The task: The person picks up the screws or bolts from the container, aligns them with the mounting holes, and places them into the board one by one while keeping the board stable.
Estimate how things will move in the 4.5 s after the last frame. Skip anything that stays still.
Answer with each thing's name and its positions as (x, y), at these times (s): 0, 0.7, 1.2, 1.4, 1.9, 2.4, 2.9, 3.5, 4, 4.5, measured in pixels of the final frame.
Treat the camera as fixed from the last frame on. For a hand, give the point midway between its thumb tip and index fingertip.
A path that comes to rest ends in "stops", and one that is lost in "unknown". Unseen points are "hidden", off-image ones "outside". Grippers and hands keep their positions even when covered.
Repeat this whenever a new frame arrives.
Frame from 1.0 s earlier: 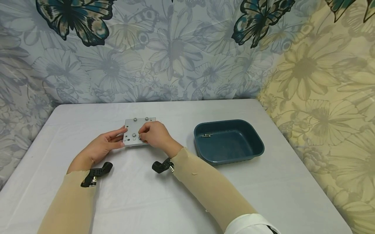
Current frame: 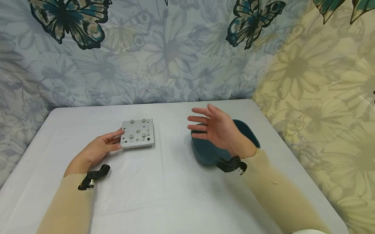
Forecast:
right hand: (203, 108) (212, 123) (206, 123) (210, 129) (210, 132) (208, 135) (208, 139) (211, 139) (211, 133) (214, 126)

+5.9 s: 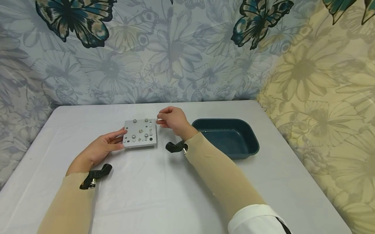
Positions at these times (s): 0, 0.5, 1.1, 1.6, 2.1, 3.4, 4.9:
small silver screw: (157, 120) (148, 123) (147, 123) stops
right hand: (163, 114) (152, 119) (151, 121) (151, 122) (163, 107) (214, 132) (215, 138)

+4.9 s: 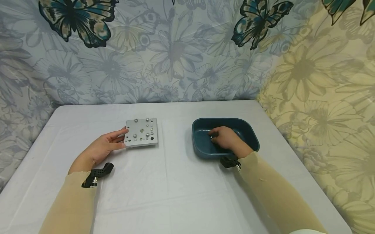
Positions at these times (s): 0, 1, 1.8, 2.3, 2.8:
small silver screw: (211, 136) (217, 129) (187, 106) (161, 110) (153, 120)
right hand: (216, 138) (222, 126) (194, 100) (166, 107) (159, 115)

